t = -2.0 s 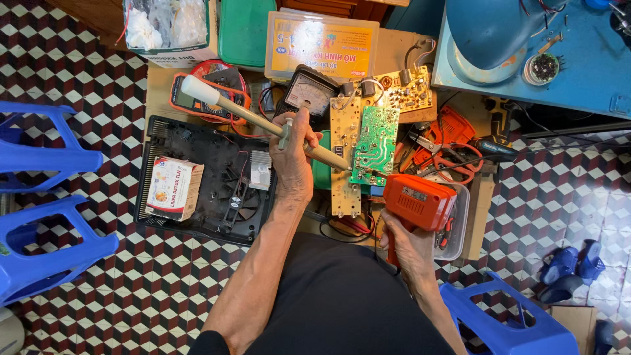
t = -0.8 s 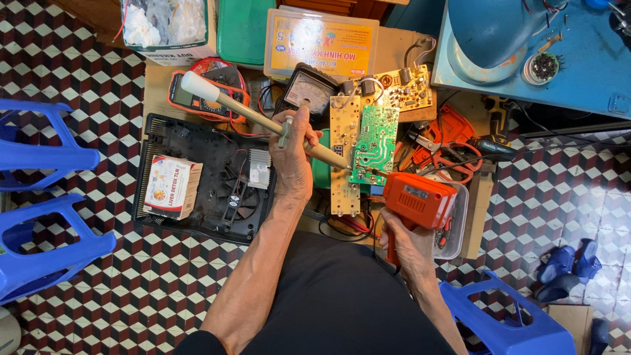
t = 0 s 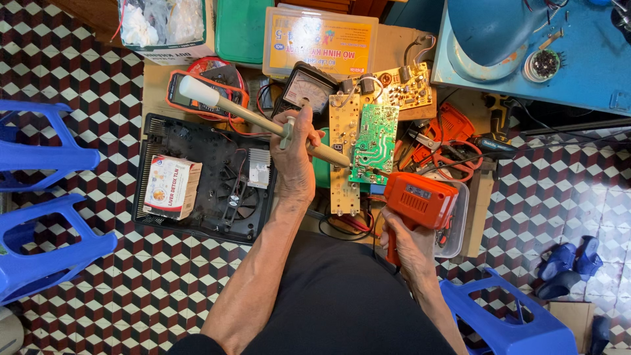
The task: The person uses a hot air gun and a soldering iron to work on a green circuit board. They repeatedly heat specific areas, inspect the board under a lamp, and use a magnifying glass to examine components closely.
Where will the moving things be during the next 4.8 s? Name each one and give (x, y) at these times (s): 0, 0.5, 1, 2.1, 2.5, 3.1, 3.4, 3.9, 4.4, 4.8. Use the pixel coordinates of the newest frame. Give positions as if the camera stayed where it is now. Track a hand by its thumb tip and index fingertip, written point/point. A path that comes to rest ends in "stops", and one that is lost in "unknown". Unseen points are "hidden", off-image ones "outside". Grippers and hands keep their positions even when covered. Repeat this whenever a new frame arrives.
beige desoldering pump with white cap: (275, 129) (274, 128) (273, 127) (281, 124) (289, 121) (251, 131) (267, 129) (302, 144) (271, 132) (253, 160)
orange soldering gun: (416, 204) (417, 203) (416, 203) (416, 202) (416, 203) (469, 248) (448, 246) (436, 230) stops
left hand: (306, 116)/(303, 125) (305, 116)/(302, 123) (305, 114)/(302, 121) (313, 112)/(307, 118) (321, 105)/(312, 113) (277, 114)/(273, 122) (289, 121)/(283, 121) (325, 158)/(313, 132) (290, 133)/(273, 121) (262, 169)/(242, 147)
right hand: (386, 214)/(387, 211) (386, 215)/(387, 211) (385, 213)/(387, 210) (385, 210)/(386, 209) (386, 210)/(387, 208) (461, 241)/(442, 244) (448, 239)/(429, 237) (439, 224)/(411, 228) (382, 189)/(408, 175) (352, 171)/(391, 147)

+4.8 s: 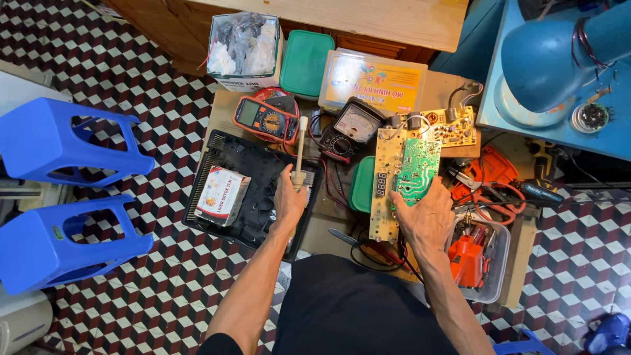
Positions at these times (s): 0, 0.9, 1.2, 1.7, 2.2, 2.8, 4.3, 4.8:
green circuit board: (418, 171) (432, 170) (434, 174) (431, 177) (426, 171) (432, 164) (435, 164) (440, 166)
left hand: (305, 187)/(290, 165) (399, 188)/(408, 188) (423, 195)/(433, 192) (432, 207)/(429, 184) (426, 202)/(427, 175) (427, 184)/(428, 161) (436, 163)/(435, 143) (444, 159)/(441, 134)
right hand: (392, 196)/(433, 178) (423, 197)/(445, 177) (455, 201)/(433, 182) (451, 201)/(430, 184) (428, 199)/(445, 174) (438, 176)/(467, 156) (447, 146)/(493, 126) (455, 144)/(476, 131)

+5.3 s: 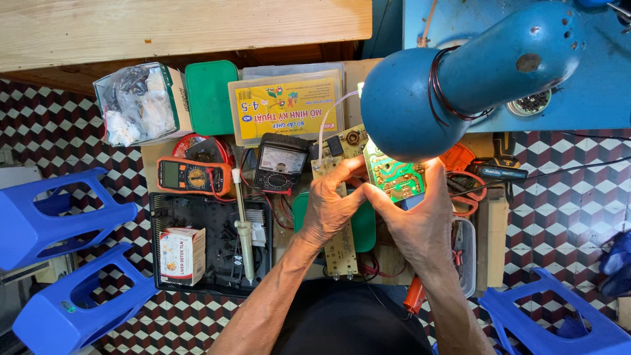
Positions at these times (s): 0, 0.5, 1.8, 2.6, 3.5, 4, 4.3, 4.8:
green circuit board: (393, 166) (385, 161) (380, 161) (371, 158) stops
left hand: (376, 188)/(369, 157) (375, 186)/(367, 158) (345, 180)/(365, 151) (354, 178)/(365, 167) (353, 178)/(361, 174) stops
right hand: (368, 189)/(408, 155) (360, 189)/(408, 154) (361, 193)/(403, 153) (364, 200)/(394, 156) (357, 206)/(388, 160) stops

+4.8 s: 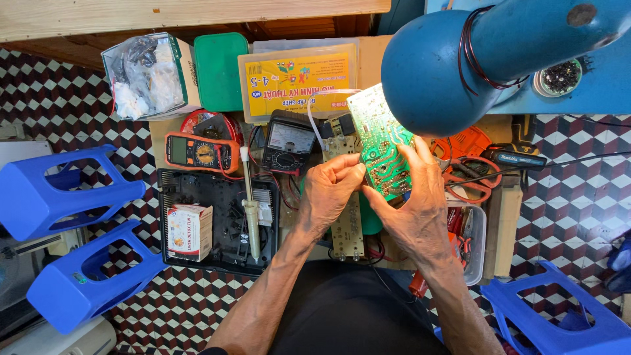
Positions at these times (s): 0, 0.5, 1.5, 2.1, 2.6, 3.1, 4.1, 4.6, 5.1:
left hand: (362, 167)/(370, 157) (354, 165)/(374, 153) (359, 169)/(375, 156) (360, 166)/(379, 149) (361, 170)/(381, 151) (361, 168)/(382, 150) (366, 165)/(387, 152) stops

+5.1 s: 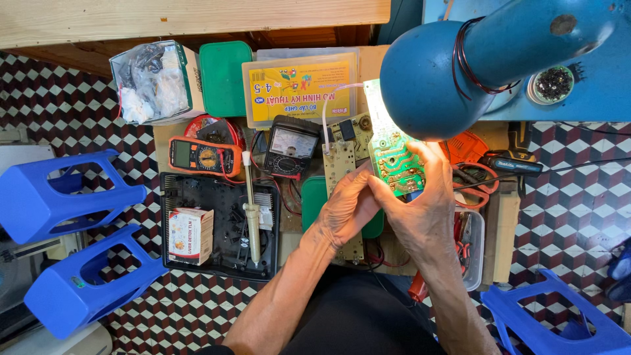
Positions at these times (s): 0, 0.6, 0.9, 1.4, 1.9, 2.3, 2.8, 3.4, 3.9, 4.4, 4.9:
green circuit board: (392, 142) (394, 142) (393, 141) (386, 134) (385, 132) (385, 131) (387, 132) (394, 137) (402, 145) stops
left hand: (370, 169)/(388, 153) (371, 168)/(390, 154) (370, 165)/(390, 152) (368, 161)/(388, 150) (367, 163)/(383, 153) (367, 161)/(379, 152) (367, 159)/(382, 150) (373, 163)/(395, 143) (378, 160)/(395, 146) stops
right hand: (372, 182)/(412, 143) (375, 180)/(414, 142) (374, 179)/(414, 140) (367, 176)/(408, 138) (366, 174)/(407, 134) (363, 174)/(407, 136) (365, 172)/(409, 135) (371, 174)/(411, 135) (386, 167)/(408, 140) stops

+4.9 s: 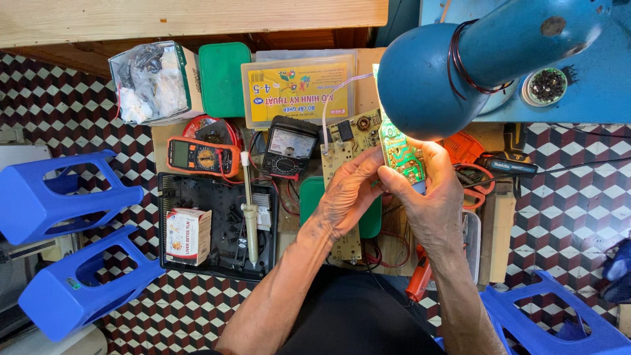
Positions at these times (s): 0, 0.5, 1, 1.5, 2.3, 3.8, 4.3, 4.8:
left hand: (375, 155)/(393, 146) (375, 156)/(394, 146) (372, 157)/(390, 146) (373, 156)/(390, 144) (397, 178)/(392, 152) (398, 180)/(395, 153) (393, 172)/(394, 157) (389, 168)/(390, 161)
right hand: (385, 171)/(405, 142) (383, 171)/(408, 142) (380, 171)/(415, 140) (382, 174)/(416, 141) (417, 172)/(401, 160) (417, 174)/(403, 161) (420, 175)/(401, 158) (410, 182)/(394, 160)

